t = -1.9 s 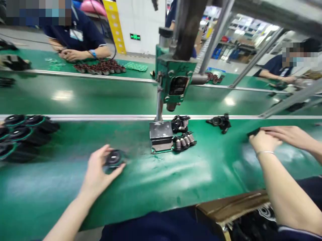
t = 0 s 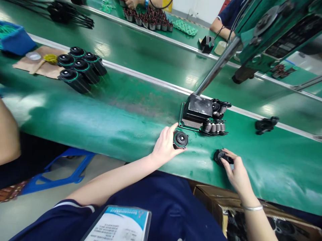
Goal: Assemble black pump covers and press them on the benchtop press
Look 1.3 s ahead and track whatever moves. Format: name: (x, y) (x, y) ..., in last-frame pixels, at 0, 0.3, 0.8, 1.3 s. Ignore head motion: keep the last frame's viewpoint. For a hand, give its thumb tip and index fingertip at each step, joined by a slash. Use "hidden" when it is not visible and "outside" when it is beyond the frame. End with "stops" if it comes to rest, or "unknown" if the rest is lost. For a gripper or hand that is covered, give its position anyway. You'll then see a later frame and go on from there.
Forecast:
black pump cover with spout: (221, 157) (212, 147) (185, 141) (185, 141)
left hand: (186, 149)/(177, 124) (185, 154)/(181, 130) stops
right hand: (223, 161)/(226, 157) (213, 150)/(216, 146) (185, 146)/(189, 139) (185, 147)/(189, 139)

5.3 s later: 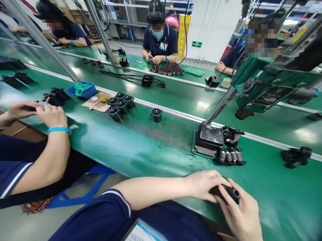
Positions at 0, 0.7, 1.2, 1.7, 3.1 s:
black cylindrical pump body: (217, 191) outside outside outside hidden
black pump cover with spout: (230, 193) outside outside outside hidden
black cylindrical pump body: (156, 115) (168, 120) (190, 157) (199, 165) (192, 162)
black pump cover with spout: (292, 158) (292, 158) (271, 178) (265, 181) (203, 167)
left hand: (222, 205)/(230, 184) (169, 126)/(169, 114) (190, 170)/(191, 146) (201, 179)/(198, 157) (199, 177)/(199, 157)
right hand: (221, 195)/(220, 186) (319, 166)/outside (266, 176)/(276, 176) (267, 183)/(270, 180) (202, 170)/(203, 161)

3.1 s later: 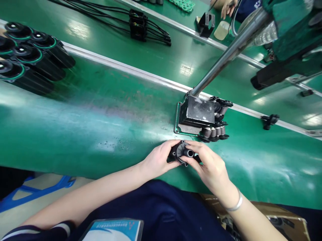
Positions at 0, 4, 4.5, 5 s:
black cylindrical pump body: (174, 153) hidden (290, 160) (290, 160)
black pump cover with spout: (186, 153) (304, 161) stops
black cylindrical pump body: (24, 78) hidden (170, 138) (175, 144)
black pump cover with spout: (270, 121) (270, 121) (267, 124) (241, 151)
right hand: (185, 159)/(188, 149) (285, 137)/(300, 133) (263, 125)/(265, 125) (245, 152)/(247, 148)

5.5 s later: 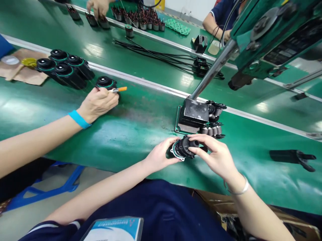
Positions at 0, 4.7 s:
black cylindrical pump body: (176, 150) (193, 131)
black pump cover with spout: (189, 147) (205, 132)
left hand: (181, 160)/(178, 139) (220, 151)/(230, 132)
right hand: (193, 151)/(191, 141) (294, 179)/outside

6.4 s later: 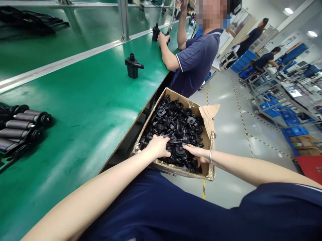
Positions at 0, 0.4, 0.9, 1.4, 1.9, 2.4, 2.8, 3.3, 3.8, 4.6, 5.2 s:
handful of black pump covers: (177, 153) (178, 155) (179, 158) (180, 159) (177, 153) (142, 105) (86, 104) (70, 109) stops
handful of black pump covers: hidden hidden hidden hidden hidden hidden hidden (170, 141) (169, 139) (168, 139) (179, 130)
left hand: (170, 155)/(170, 139) (167, 164)/(171, 143) (164, 164)/(170, 149) (164, 165)/(170, 150) (168, 147)/(174, 143) (134, 105)/(135, 102) (71, 114)/(68, 95) (164, 156)/(163, 128) (163, 151)/(163, 129) (166, 148)/(163, 134) (177, 141)/(174, 125)

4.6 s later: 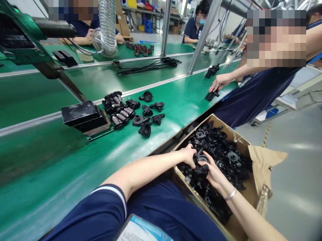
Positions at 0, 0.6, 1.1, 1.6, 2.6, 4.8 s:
black cylindrical pump body: (210, 96) (210, 96) (210, 96) (210, 96) (210, 96) (184, 100)
black pump cover with spout: (214, 92) (214, 92) (214, 92) (214, 92) (214, 92) (186, 94)
handful of black pump covers: (201, 163) (217, 159) (177, 108) (156, 96) (159, 101) (159, 101)
left hand: (196, 171)/(197, 156) (212, 170)/(212, 151) (176, 119)/(176, 102) (156, 129)/(161, 117) (168, 128)/(175, 123) (135, 157)/(146, 153)
right hand: (199, 161)/(204, 152) (214, 159)/(220, 148) (178, 112)/(184, 98) (152, 102)/(154, 88) unknown

